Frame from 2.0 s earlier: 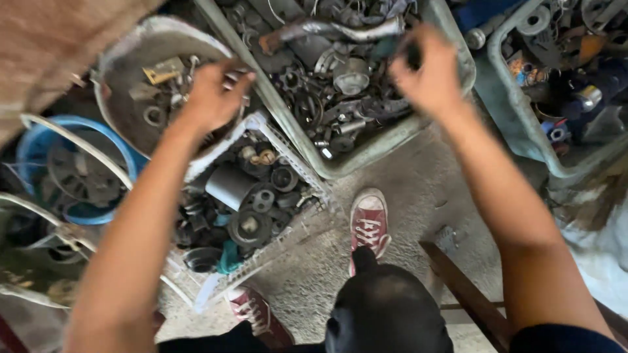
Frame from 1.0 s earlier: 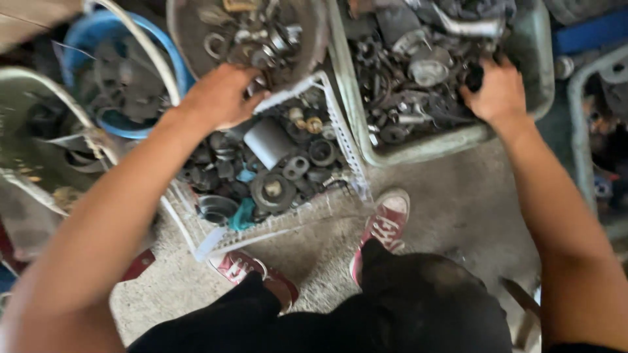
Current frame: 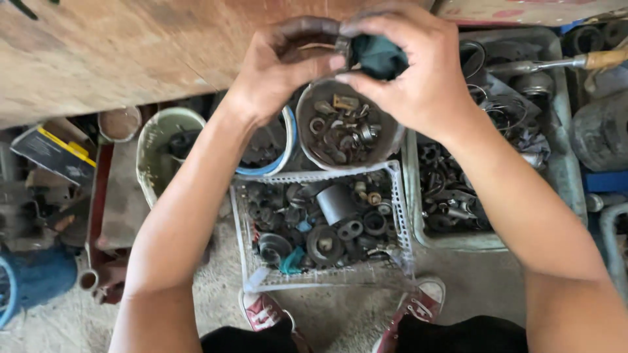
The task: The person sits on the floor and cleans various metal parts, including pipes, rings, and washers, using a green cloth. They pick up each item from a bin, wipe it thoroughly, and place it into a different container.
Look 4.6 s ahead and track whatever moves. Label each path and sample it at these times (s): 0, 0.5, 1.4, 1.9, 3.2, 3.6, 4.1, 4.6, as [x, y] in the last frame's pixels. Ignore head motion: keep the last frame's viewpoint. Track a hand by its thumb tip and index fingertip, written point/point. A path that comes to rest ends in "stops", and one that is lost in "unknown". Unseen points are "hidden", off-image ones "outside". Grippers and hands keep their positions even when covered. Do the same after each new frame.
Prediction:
green cloth: [378, 56] [362, 0] [364, 10] outside [385, 41] [381, 53] [405, 35] [396, 61]
small steel bearing ring: [341, 52] [343, 27] [349, 40] [356, 27] [361, 40] [361, 34] [374, 7] [366, 37]
left hand: [336, 65]/[338, 30] [326, 43]/[334, 12] [335, 25]/[351, 23] [353, 32]/[365, 18] [365, 52]/[374, 39] [371, 57]/[380, 50] [368, 20]/[391, 20] [377, 50]/[385, 66]
right hand: [344, 75]/[358, 33] [360, 34]/outside [336, 60]/outside [352, 51]/[379, 16] [368, 53]/[388, 12] [372, 54]/[373, 10] [399, 32]/[404, 2] [377, 58]/[388, 26]

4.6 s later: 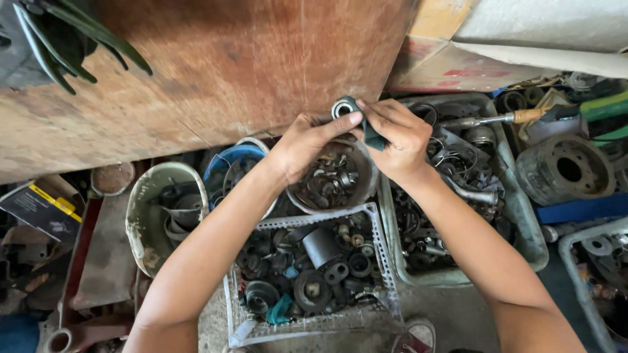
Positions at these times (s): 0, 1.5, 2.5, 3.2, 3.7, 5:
green cloth: [368, 127] hidden [344, 180] [346, 161] [358, 132] [365, 102]
small metal hose clamp: hidden hidden hidden [334, 157] [335, 132] [356, 102]
left hand: [353, 119]/[360, 131] [330, 188]/[329, 173] [333, 198]/[330, 184] [331, 158]/[327, 149] [334, 142]/[330, 131] [340, 121]/[336, 109]
right hand: [353, 125]/[360, 103] [404, 204]/[410, 183] [347, 191]/[345, 180] [337, 161]/[342, 149] [354, 142]/[357, 118] [390, 119]/[375, 93]

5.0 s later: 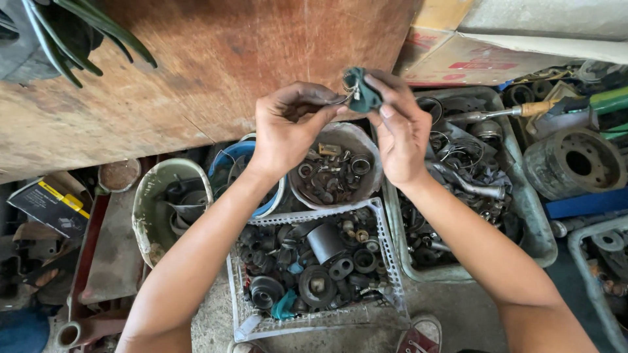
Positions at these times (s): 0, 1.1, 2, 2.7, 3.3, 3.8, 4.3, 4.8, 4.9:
green cloth: [362, 91] [364, 101] [376, 94] [361, 110] [351, 116] [345, 152] [347, 176] stops
small metal hose clamp: [353, 92] [360, 92] [351, 92] [351, 88] [342, 106] hidden hidden hidden hidden
left hand: [338, 111]/[334, 99] [342, 119]/[341, 112] [332, 110]/[329, 101] [340, 115]/[345, 100] [332, 133]/[334, 106] [327, 171]/[327, 161] [327, 191]/[321, 187] stops
right hand: [387, 108]/[371, 82] [387, 86]/[370, 88] [381, 99]/[391, 85] [365, 117]/[364, 99] [348, 119]/[345, 107] [334, 153]/[338, 148] [348, 182]/[348, 176] [342, 175]/[344, 170] [343, 177]/[343, 171]

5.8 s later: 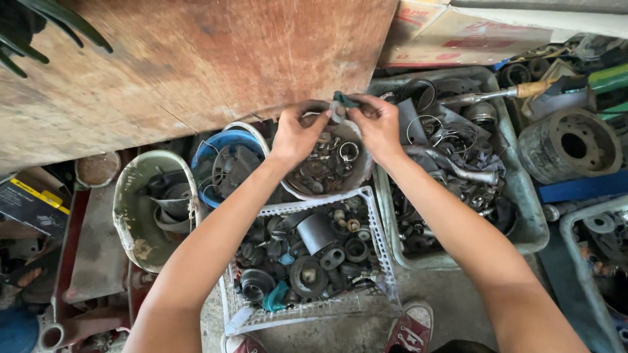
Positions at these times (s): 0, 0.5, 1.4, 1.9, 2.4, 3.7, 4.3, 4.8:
green cloth: [346, 101] [321, 10] [261, 54] [306, 11] outside outside outside [274, 23]
flat gray metal washer: [337, 112] [305, 24] [255, 79] [286, 28] outside [298, 12] outside outside
left hand: [328, 113]/[330, 108] [290, 34]/[294, 14] [246, 91]/[249, 77] [275, 41]/[277, 24] [282, 11]/outside [300, 39]/outside [275, 12]/outside [266, 18]/outside
right hand: [350, 109]/[347, 98] [326, 26]/[324, 5] [265, 62]/[260, 46] [304, 25]/outside outside [313, 0]/[306, 0] outside [277, 27]/outside

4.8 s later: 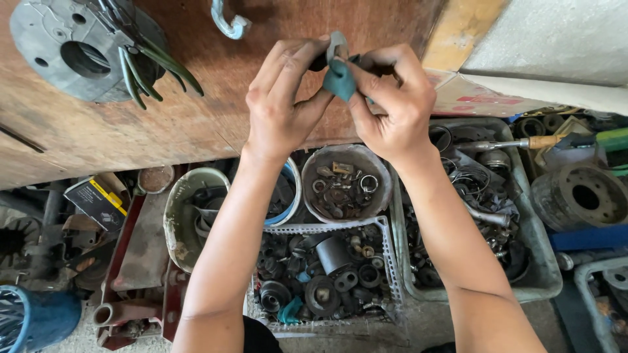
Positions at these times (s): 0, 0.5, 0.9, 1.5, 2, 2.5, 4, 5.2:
green cloth: [341, 79] [356, 66] [359, 89] [378, 97] [385, 90] [372, 91] hidden [363, 149]
flat gray metal washer: [337, 48] [354, 52] [359, 61] [359, 79] [354, 94] [349, 94] hidden hidden
left hand: [333, 74]/[319, 36] [351, 79]/[341, 40] [355, 89]/[349, 39] [352, 109]/[360, 55] [341, 105]/[359, 78] [336, 95]/[359, 83] [327, 201]/[328, 193] [336, 157]/[334, 155]
right hand: [343, 82]/[343, 61] [366, 75]/[378, 64] [366, 96]/[370, 77] [370, 107]/[385, 89] [369, 111]/[386, 86] [351, 114]/[372, 75] [348, 189]/[340, 178] [350, 159]/[351, 155]

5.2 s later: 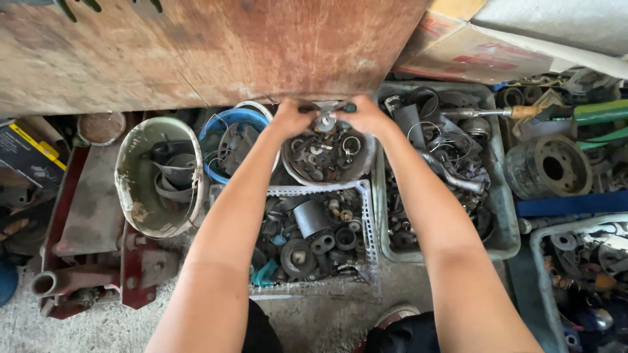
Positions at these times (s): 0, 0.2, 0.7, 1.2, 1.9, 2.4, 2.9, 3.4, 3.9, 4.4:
green cloth: [347, 108] [350, 101] [339, 137] [386, 22] outside outside [344, 16] [335, 39] [351, 16] [341, 34]
dark gray metal washer: [328, 108] [330, 104] [314, 127] [344, 45] outside outside [333, 28] [328, 43] [333, 26] [326, 33]
light silver metal washer: [325, 122] [325, 118] [332, 152] hidden hidden hidden hidden hidden hidden hidden
left hand: [317, 115]/[314, 112] [318, 116]/[314, 107] [312, 122]/[309, 115] [330, 47]/[328, 39] outside outside [330, 21]/[336, 16] [324, 33]/[331, 34] [315, 18]/[318, 15] [326, 29]/[328, 31]
right hand: [332, 118]/[334, 114] [332, 107]/[337, 101] [329, 145]/[335, 141] [373, 43]/[386, 10] outside outside [352, 29]/[350, 18] [342, 47]/[340, 37] [368, 25]/[375, 9] [329, 68]/[328, 51]

